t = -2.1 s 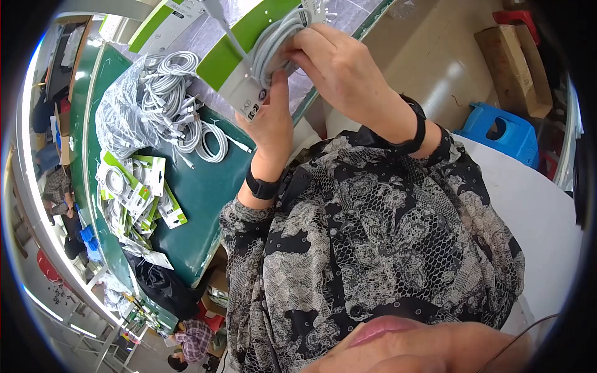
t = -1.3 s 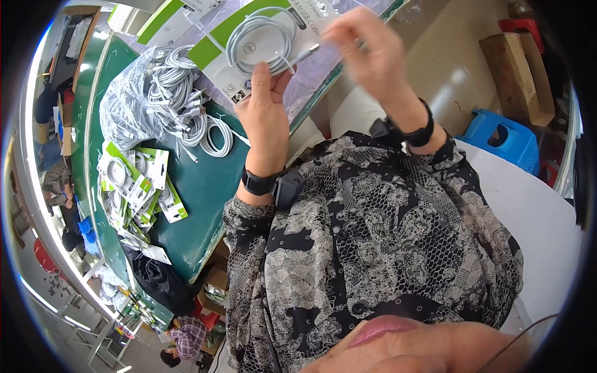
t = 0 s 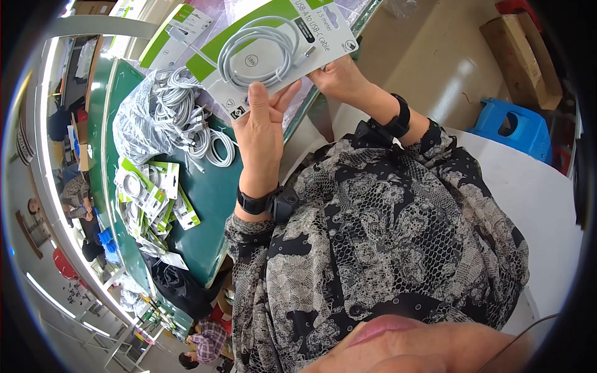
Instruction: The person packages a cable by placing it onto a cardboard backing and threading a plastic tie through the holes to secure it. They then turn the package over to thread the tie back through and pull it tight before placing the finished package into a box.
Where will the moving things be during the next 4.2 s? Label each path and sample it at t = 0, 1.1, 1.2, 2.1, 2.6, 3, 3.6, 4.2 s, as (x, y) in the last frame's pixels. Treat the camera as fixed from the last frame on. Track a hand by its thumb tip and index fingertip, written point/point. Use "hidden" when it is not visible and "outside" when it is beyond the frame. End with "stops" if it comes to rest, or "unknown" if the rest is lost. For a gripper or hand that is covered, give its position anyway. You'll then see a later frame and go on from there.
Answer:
green and white cardboard backing: (272, 51) (275, 54) (274, 57) (285, 81) (280, 88) (289, 111) (300, 155) (290, 123)
coiled white USB cable: (257, 54) (263, 57) (260, 59) (286, 78) (285, 83) (293, 107) (317, 159) (301, 119)
white plastic zip tie: (279, 76) (279, 80) (275, 82) (263, 61) hidden hidden hidden (295, 102)
left hand: (249, 85)/(269, 71) (242, 89)/(258, 69) (241, 90)/(256, 70) (255, 98)/(264, 78) (272, 104)/(278, 89) (267, 119)/(278, 108) (279, 155)/(289, 144) (275, 136)/(282, 128)
right hand: (299, 66)/(292, 58) (293, 72)/(286, 69) (296, 81)/(286, 79) (295, 44)/(296, 22) (299, 105)/(283, 94) (314, 131)/(292, 128) (340, 181)/(321, 178) (314, 139)/(304, 132)

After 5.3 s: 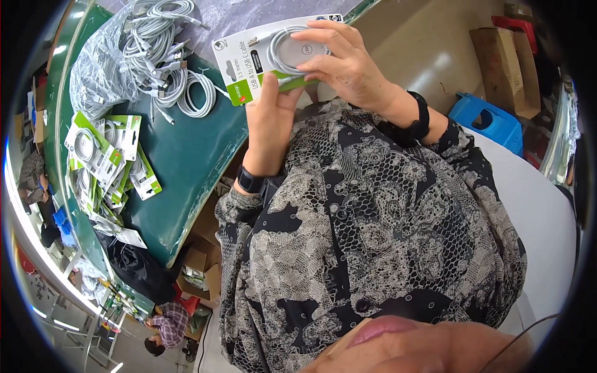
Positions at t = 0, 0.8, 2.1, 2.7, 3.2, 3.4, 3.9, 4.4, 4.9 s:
green and white cardboard backing: (280, 58) (276, 49) (257, 37) (216, 3) outside outside outside outside (238, 6)
coiled white USB cable: (295, 51) (286, 43) (282, 32) outside outside outside outside outside outside
white plastic zip tie: hidden (267, 27) (259, 16) hidden hidden hidden hidden outside outside
white plastic zip tie: hidden hidden outside outside (226, 21) (228, 22) (248, 24) (263, 26) (282, 20)
left hand: (272, 75)/(273, 57) (256, 70)/(258, 53) (252, 64)/(244, 45) (201, 35)/(219, 18) (207, 34)/(209, 32) (211, 34)/(213, 30) (216, 34)/(243, 16) (232, 28)/(244, 16) (248, 34)/(253, 23)
right hand: (313, 74)/(309, 66) outside outside outside (241, 21)/(240, 12) (239, 21)/(238, 12) (269, 10)/outside (307, 33)/(302, 17) (300, 33)/(289, 23)

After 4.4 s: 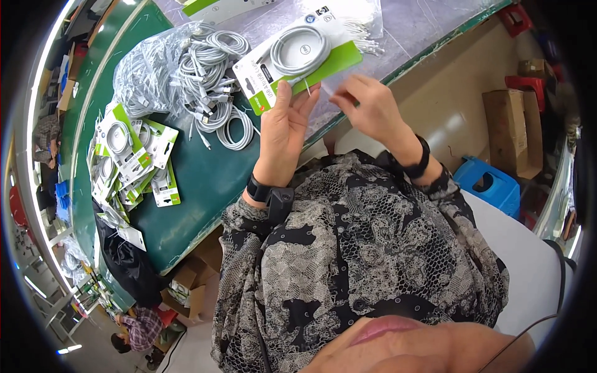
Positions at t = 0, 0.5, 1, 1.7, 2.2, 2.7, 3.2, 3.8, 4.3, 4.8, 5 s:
green and white cardboard backing: (295, 58) (291, 65) (356, 123) (341, 115) (292, 85) (280, 81) (311, 103) (322, 78) (317, 76) stops
coiled white USB cable: (299, 50) (316, 59) hidden hidden (318, 85) (301, 73) (325, 91) (326, 84) (322, 72) (323, 75) (329, 76)
white plastic zip tie: (282, 35) (293, 41) hidden hidden (309, 66) (277, 52) (288, 54) (300, 57) (298, 49) (306, 53) (313, 53)
white plastic zip tie: (307, 87) (325, 89) (329, 56) (333, 59) (316, 108) (319, 94) (310, 72) (322, 123) (321, 97) stops
left hand: (282, 83)/(292, 72) (295, 93)/(300, 83) (333, 126)/(325, 103) (327, 122)/(323, 101) (291, 108)/(286, 95) (282, 103)/(270, 81) (295, 112)/(290, 96) (297, 111)/(314, 100) (298, 101)/(315, 92) (296, 101)/(307, 96) (302, 101)/(312, 96)
right hand: (340, 99)/(339, 85) (336, 103)/(331, 93) (340, 137)/(328, 124) (358, 121)/(355, 107) (326, 105)/(327, 97) (332, 100)/(331, 94) (328, 99)/(330, 89) (335, 98)/(340, 72) (345, 92)/(338, 83) (330, 106)/(326, 99) (332, 113)/(328, 107)

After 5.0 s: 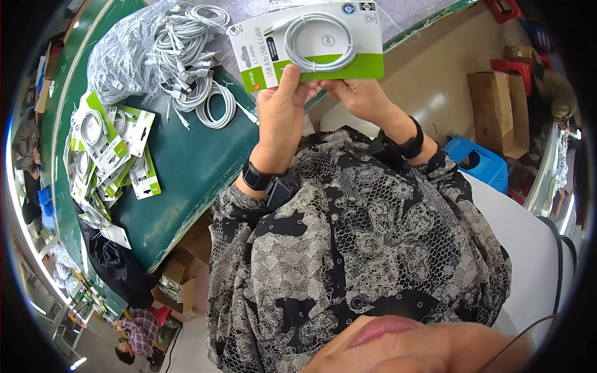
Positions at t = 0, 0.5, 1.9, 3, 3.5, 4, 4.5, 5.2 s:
green and white cardboard backing: (306, 45) (294, 51) (277, 47) (291, 25) (306, 36) (300, 37) (278, 23) (389, 101)
coiled white USB cable: (320, 43) (318, 49) (275, 47) hidden (297, 30) (301, 36) (307, 39) hidden
white plastic zip tie: (303, 20) hidden hidden hidden hidden hidden hidden (299, 85)
white plastic zip tie: hidden hidden (328, 36) (306, 45) (338, 49) (345, 43) (335, 62) hidden
left hand: (290, 69)/(301, 65) (294, 73)/(294, 70) (274, 67)/(272, 55) (281, 51)/(292, 42) (283, 49)/(308, 42) (298, 50)/(308, 40) (319, 64)/(310, 46) (349, 76)/(341, 47)
right hand: (322, 84)/(317, 77) (349, 42)/(352, 15) (335, 38)/(329, 30) (326, 48)/(328, 44) (329, 52)/(326, 40) (366, 47)/(369, 32) (339, 68)/(341, 64) (336, 68)/(346, 44)

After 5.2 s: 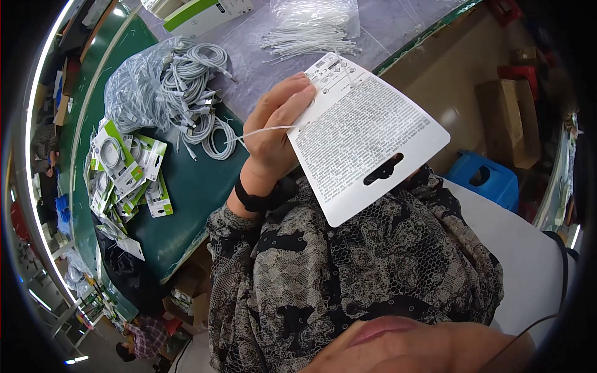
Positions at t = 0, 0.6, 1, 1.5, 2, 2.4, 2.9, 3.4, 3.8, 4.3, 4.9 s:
green and white cardboard backing: (359, 135) (370, 158) (373, 164) (264, 55) (262, 59) (267, 59) (273, 60) (263, 63) (220, 90) (232, 150) (218, 144)
coiled white USB cable: hidden hidden hidden (292, 72) (290, 70) (296, 72) (304, 74) (272, 69) (229, 95) (249, 157) (246, 159)
white plastic zip tie: (275, 129) (290, 163) (286, 174) hidden hidden hidden hidden hidden hidden hidden hidden
white plastic zip tie: hidden hidden hidden (330, 102) (315, 88) (311, 90) (309, 86) hidden hidden hidden hidden
left hand: (322, 114)/(308, 91) (332, 129)/(329, 109) (328, 130)/(328, 112) (301, 97)/(289, 82) (300, 97)/(286, 82) unknown
right hand: (319, 103)/(325, 79) (354, 91)/(321, 92) (363, 94)/(330, 95) (338, 102)/(340, 79) (331, 93)/(325, 82) (330, 96)/(320, 84) (322, 92)/(315, 82) (298, 86)/(291, 83) (262, 97)/(260, 95) (292, 118)/(283, 96) (296, 106)/(284, 92)

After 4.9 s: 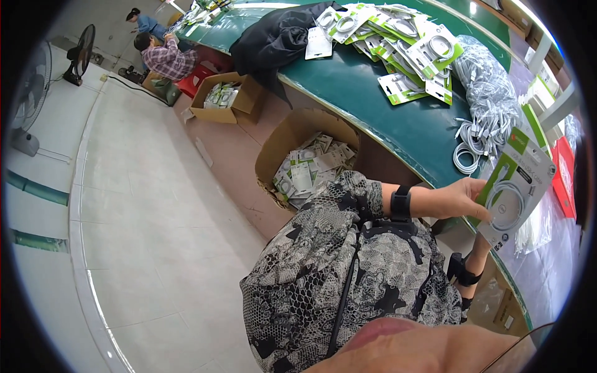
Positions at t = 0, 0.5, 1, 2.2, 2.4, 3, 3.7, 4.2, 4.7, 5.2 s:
green and white cardboard backing: (515, 186) (506, 162) (498, 142) (495, 140) (493, 158) (493, 154) (502, 159) (499, 164) (504, 170) (507, 174)
coiled white USB cable: (505, 205) (499, 173) (496, 155) (491, 151) (486, 172) (486, 173) (496, 171) (492, 172) (495, 183) (497, 187)
left hand: (488, 217)/(502, 197) (491, 188)/(495, 164) (490, 172)/(491, 147) (484, 164)/(485, 144) (477, 186)/(481, 164) (475, 188)/(479, 160) (488, 173)/(491, 162) (486, 176)/(488, 166) (487, 186)/(491, 172) (489, 190)/(494, 176)
right hand: (483, 220)/(494, 210) (486, 208)/(502, 198) (488, 198)/(493, 192) (479, 190)/(480, 182) (485, 195)/(487, 189) (490, 198)/(487, 186) (505, 185)/(499, 179) (512, 183)/(506, 181) (514, 182)/(517, 184) (518, 187)/(525, 188)

